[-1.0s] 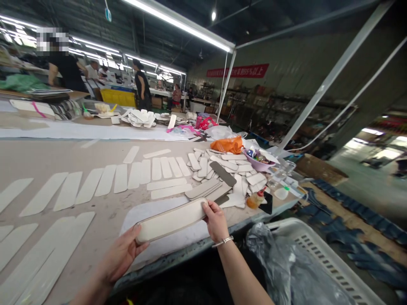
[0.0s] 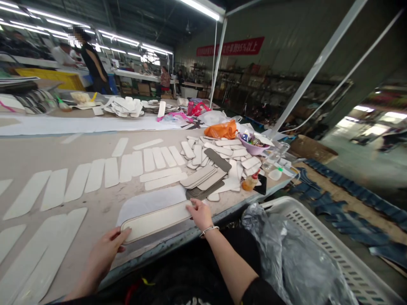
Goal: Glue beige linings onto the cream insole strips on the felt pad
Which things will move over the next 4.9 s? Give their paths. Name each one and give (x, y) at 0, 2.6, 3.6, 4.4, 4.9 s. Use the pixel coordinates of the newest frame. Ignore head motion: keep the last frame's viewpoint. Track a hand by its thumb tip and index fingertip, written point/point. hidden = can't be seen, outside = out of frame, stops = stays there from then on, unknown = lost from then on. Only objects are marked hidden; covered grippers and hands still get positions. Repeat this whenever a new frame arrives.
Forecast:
cream insole strip with beige lining attached: (157, 221) (211, 135) hidden hidden hidden
beige lining piece: (198, 176) (195, 174) (158, 214) (155, 222) (152, 239)
left hand: (130, 228)/(129, 232) (128, 242)/(129, 241) unknown
right hand: (188, 205)/(190, 200) (192, 189)/(193, 178) (150, 229)/(147, 217) (179, 224)/(177, 214) (173, 217)/(174, 203)

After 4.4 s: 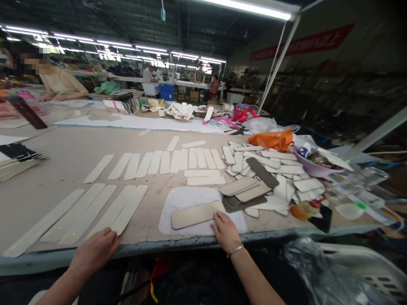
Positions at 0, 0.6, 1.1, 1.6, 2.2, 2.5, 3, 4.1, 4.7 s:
beige lining piece: (197, 214) (201, 229) (205, 225) (200, 222) stops
cream insole strip: (130, 209) hidden hidden (179, 233) (193, 225) stops
right hand: (214, 224)/(213, 214) (213, 216)/(214, 203) (213, 212)/(211, 208) (210, 210)/(209, 212) (221, 215)/(223, 213) stops

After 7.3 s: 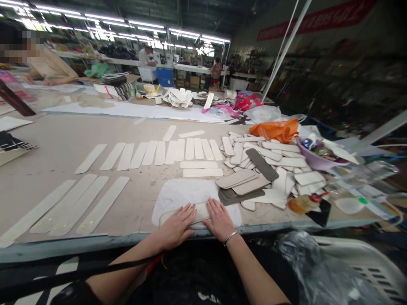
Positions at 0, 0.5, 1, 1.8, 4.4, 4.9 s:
beige lining piece: (235, 178) (235, 178) (235, 178) (235, 178) (187, 215) (186, 216)
cream insole strip: (104, 204) (104, 204) (104, 204) (104, 204) hidden (175, 236)
left hand: (190, 231)/(196, 213) (167, 230)/(174, 213) stops

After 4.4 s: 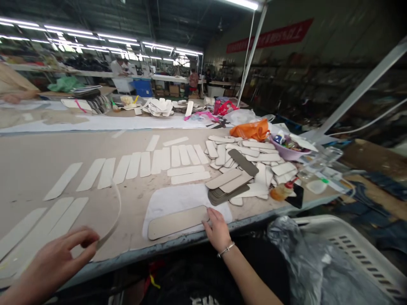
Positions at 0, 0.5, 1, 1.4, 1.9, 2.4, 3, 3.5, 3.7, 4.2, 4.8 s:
cream insole strip: hidden (164, 242) (177, 221) stops
right hand: (205, 220)/(205, 209) (193, 208)/(187, 215) (206, 213)/(207, 208) (205, 212)/(209, 211) (205, 212)/(208, 214) (204, 213)/(208, 215) (205, 212)/(207, 216) (205, 212)/(206, 215) (206, 212)/(206, 215) (204, 207)/(208, 202) (184, 230)/(186, 211)

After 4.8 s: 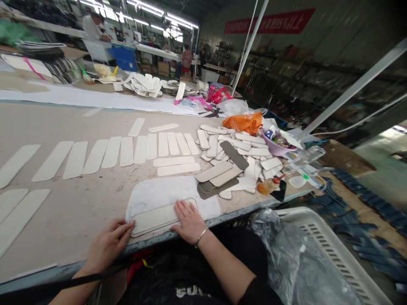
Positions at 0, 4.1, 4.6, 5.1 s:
olive-backed insole strip: (234, 155) (230, 157) (216, 157) (216, 157)
right hand: (171, 227)/(174, 206) (243, 170)/(239, 168) (224, 170)/(224, 158) (207, 179)/(202, 172)

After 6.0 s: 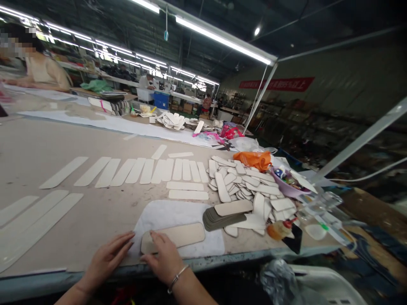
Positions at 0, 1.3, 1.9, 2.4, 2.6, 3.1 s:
cream insole strip: (188, 195) (191, 200) (175, 242) (162, 236) (166, 231) (166, 229)
left hand: (129, 248)/(134, 237) (171, 197)/(169, 200) (149, 230)/(144, 234) (139, 220)/(134, 228) (143, 215)/(141, 225) (148, 218)/(140, 224)
right hand: (144, 257)/(150, 231) (204, 234)/(208, 224) (211, 233)/(209, 229) (196, 240)/(197, 235) stops

